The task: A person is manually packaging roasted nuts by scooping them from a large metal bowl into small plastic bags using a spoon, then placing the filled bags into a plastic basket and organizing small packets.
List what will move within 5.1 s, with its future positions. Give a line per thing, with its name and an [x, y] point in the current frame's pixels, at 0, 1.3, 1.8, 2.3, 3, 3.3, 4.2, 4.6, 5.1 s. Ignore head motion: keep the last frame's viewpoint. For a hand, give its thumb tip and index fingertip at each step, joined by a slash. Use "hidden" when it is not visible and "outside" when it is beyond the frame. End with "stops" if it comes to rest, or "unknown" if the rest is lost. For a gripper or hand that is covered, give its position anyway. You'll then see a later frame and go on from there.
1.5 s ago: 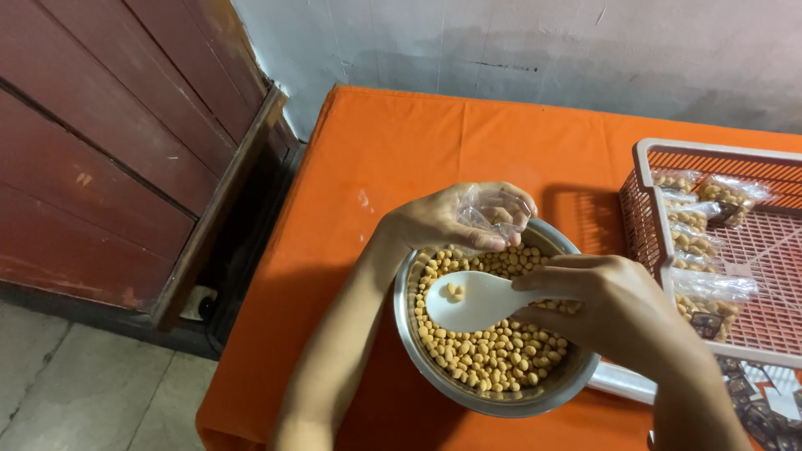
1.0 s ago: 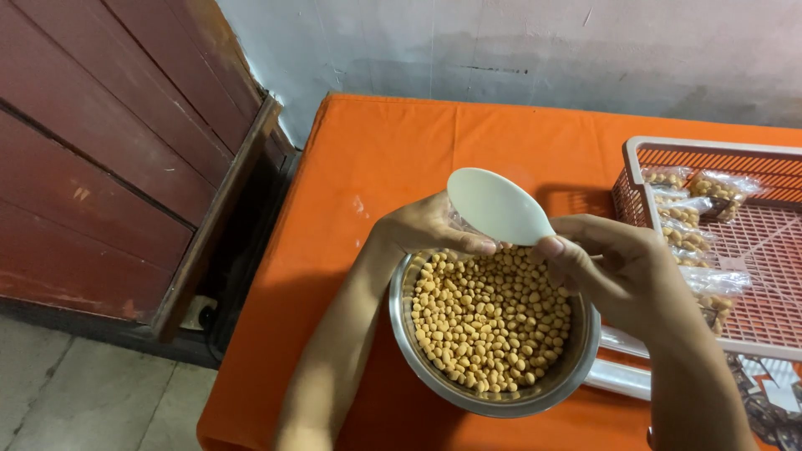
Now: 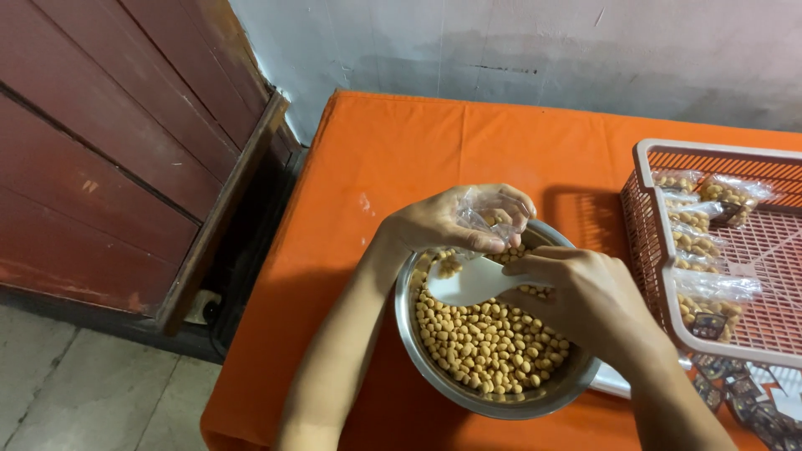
white plastic spoon: [479, 281] [468, 296] [478, 306] [469, 301] [485, 293] [487, 296] [490, 293] [497, 273] [513, 220]
small clear plastic bag of nuts: [486, 219] [483, 211] [468, 196] [479, 197] [479, 199] [477, 198] [477, 200] [483, 199] [473, 225]
left hand: [499, 249]/[535, 208] [500, 241]/[530, 200] [487, 209]/[512, 173] [499, 219]/[522, 182] [498, 218]/[521, 183] [497, 216]/[520, 180] [497, 219]/[519, 184] [499, 225]/[523, 193] [497, 255]/[534, 223]
right hand: [509, 301]/[507, 278] [491, 310]/[491, 293] [499, 324]/[502, 295] [486, 319]/[489, 293] [512, 312]/[512, 284] [509, 314]/[513, 286] [513, 312]/[516, 284] [538, 303]/[533, 265] [555, 258]/[543, 238]

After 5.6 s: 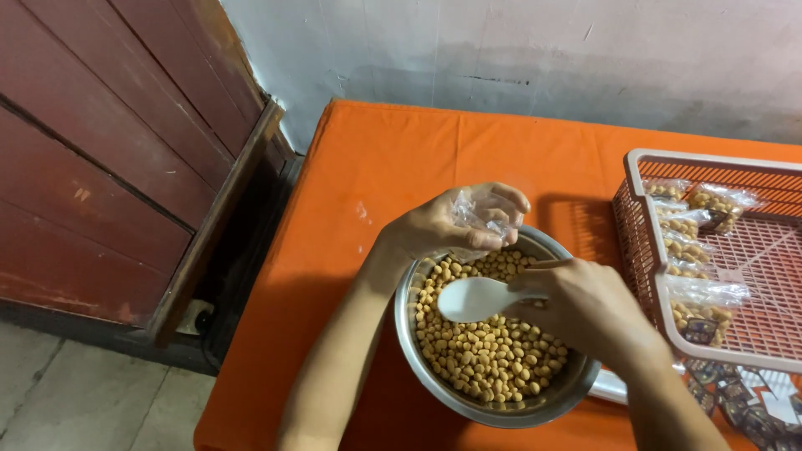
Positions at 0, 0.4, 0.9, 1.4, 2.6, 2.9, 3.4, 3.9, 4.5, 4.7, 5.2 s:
white plastic spoon: [485, 298] [473, 291] [472, 284] [490, 294] [515, 225] [496, 327] [469, 296] [483, 297] [504, 225] [501, 284] [480, 303]
small clear plastic bag of nuts: [482, 218] [480, 219] [482, 218] [481, 216] [462, 230] [484, 220] [483, 224] [481, 221] [464, 230] [484, 223] [482, 223]
left hand: [498, 248]/[525, 208] [496, 249]/[525, 207] [496, 246]/[524, 205] [494, 244]/[524, 213] [496, 259]/[514, 221] [497, 249]/[525, 217] [499, 246]/[529, 208] [495, 248]/[523, 217] [497, 257]/[525, 223] [496, 251]/[525, 218] [499, 246]/[527, 212]
right hand: [514, 311]/[510, 295] [496, 307]/[497, 287] [492, 302]/[496, 283] [513, 317]/[515, 288] [557, 260]/[536, 268] [529, 337]/[519, 311] [494, 313]/[490, 291] [515, 325]/[511, 289] [542, 268]/[532, 249] [549, 308]/[533, 283] [512, 322]/[504, 297]

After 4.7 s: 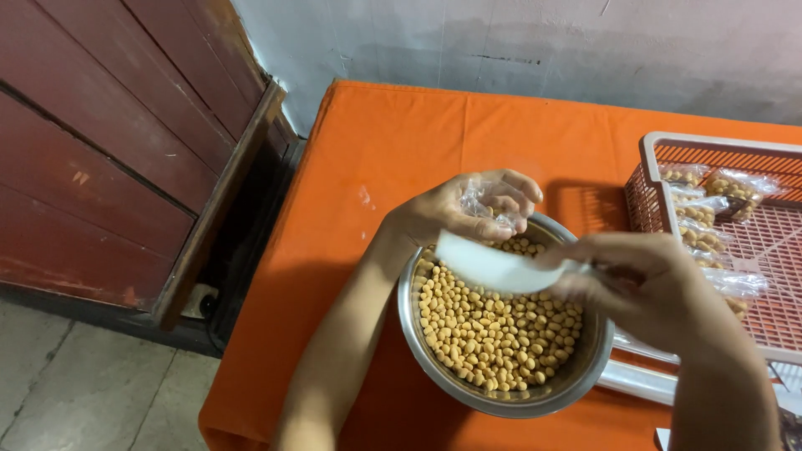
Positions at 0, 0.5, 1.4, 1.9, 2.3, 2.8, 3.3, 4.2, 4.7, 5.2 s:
white plastic spoon: [508, 271] [485, 290] [482, 287] [511, 231] [509, 331] [476, 303] [466, 295] [516, 210] [475, 290] [478, 282]
small clear plastic bag of nuts: [491, 207] [489, 207] [489, 205] [503, 202] [493, 210] [492, 211] [494, 210] [470, 215] [493, 211] [492, 208]
right hand: [557, 295]/[542, 270] [517, 309]/[510, 283] [506, 310]/[506, 279] [554, 263]/[551, 235] [543, 341]/[532, 315] [504, 321]/[502, 297] [488, 313]/[489, 291] [560, 247]/[539, 249] [503, 309]/[501, 285] [499, 306]/[501, 276]

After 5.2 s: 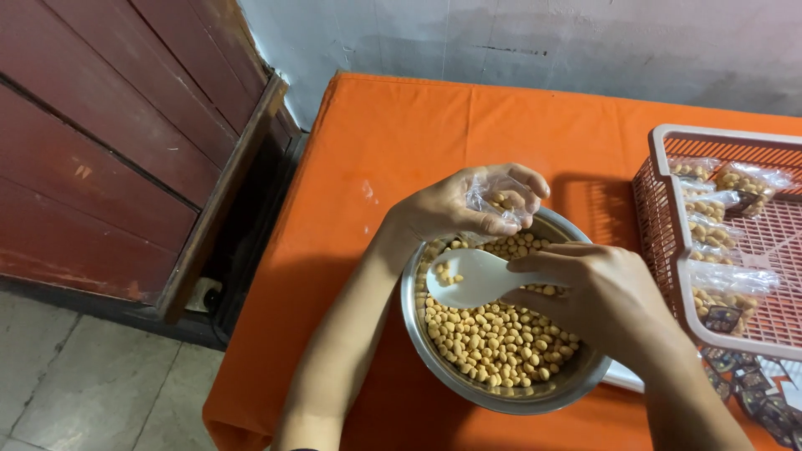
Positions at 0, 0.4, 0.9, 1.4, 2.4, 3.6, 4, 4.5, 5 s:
white plastic spoon: [484, 277] [516, 253] [512, 310] [487, 284] [521, 224] [486, 279] [492, 280] [528, 235] [511, 286]
left hand: [513, 230]/[544, 197] [498, 240]/[545, 204] [512, 230]/[542, 197] [515, 233]/[544, 199] [513, 241]/[549, 209] [512, 237]/[544, 202] [515, 237]/[544, 203] [504, 251]/[547, 210] [519, 233]/[547, 206]
right hand: [505, 301]/[508, 271] [561, 285]/[562, 245] [551, 325]/[543, 298] [508, 305]/[508, 274] [567, 258]/[561, 230] [504, 299]/[505, 269] [511, 304]/[513, 274] [572, 270]/[574, 233] [564, 314]/[552, 272]

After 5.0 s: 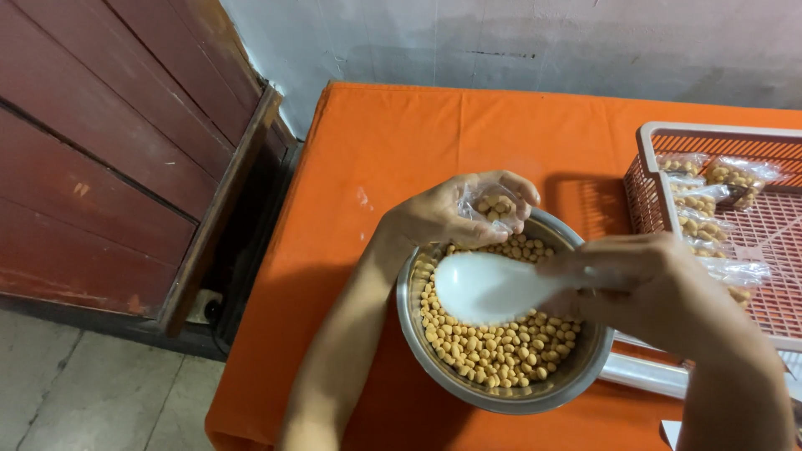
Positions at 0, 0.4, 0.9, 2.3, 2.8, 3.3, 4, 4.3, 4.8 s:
white plastic spoon: [501, 286] [474, 293] [463, 286] [487, 283] [501, 254] [492, 301] [467, 316] [473, 308] [504, 237]
left hand: [506, 233]/[533, 205] [504, 235]/[535, 193] [500, 238]/[532, 192] [504, 235]/[530, 202] [496, 243]/[532, 207] [501, 232]/[528, 200] [500, 235]/[530, 201] [498, 234]/[528, 201] [500, 250]/[535, 218]
right hand: [553, 311]/[541, 270] [499, 307]/[498, 284] [489, 306]/[489, 280] [505, 308]/[510, 276] [544, 291]/[547, 246] [543, 322]/[520, 284] [488, 333]/[488, 306] [500, 326]/[497, 296] [541, 268]/[538, 233]

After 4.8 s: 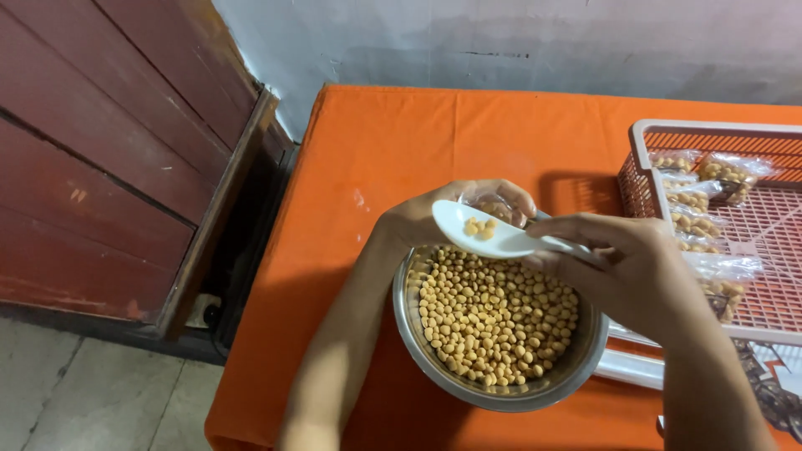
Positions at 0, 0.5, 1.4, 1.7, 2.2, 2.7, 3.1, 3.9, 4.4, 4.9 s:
white plastic spoon: [499, 236] [495, 304] [463, 294] [474, 296] [492, 228] [469, 295] [462, 291] [490, 295] [502, 243] [479, 295]
left hand: [495, 248]/[529, 216] [495, 231]/[520, 197] [496, 235]/[524, 195] [497, 230]/[524, 200] [503, 253]/[532, 217] [493, 239]/[525, 194] [495, 240]/[526, 198] [498, 235]/[526, 204] [474, 237]/[523, 203] [508, 231]/[541, 190]
right hand: [536, 265]/[532, 231] [526, 318]/[516, 286] [482, 312]/[481, 292] [505, 319]/[504, 284] [536, 254]/[522, 242] [492, 314]/[491, 287] [494, 310]/[486, 285] [536, 322]/[530, 283] [556, 270]/[532, 251] [491, 287]/[501, 204]

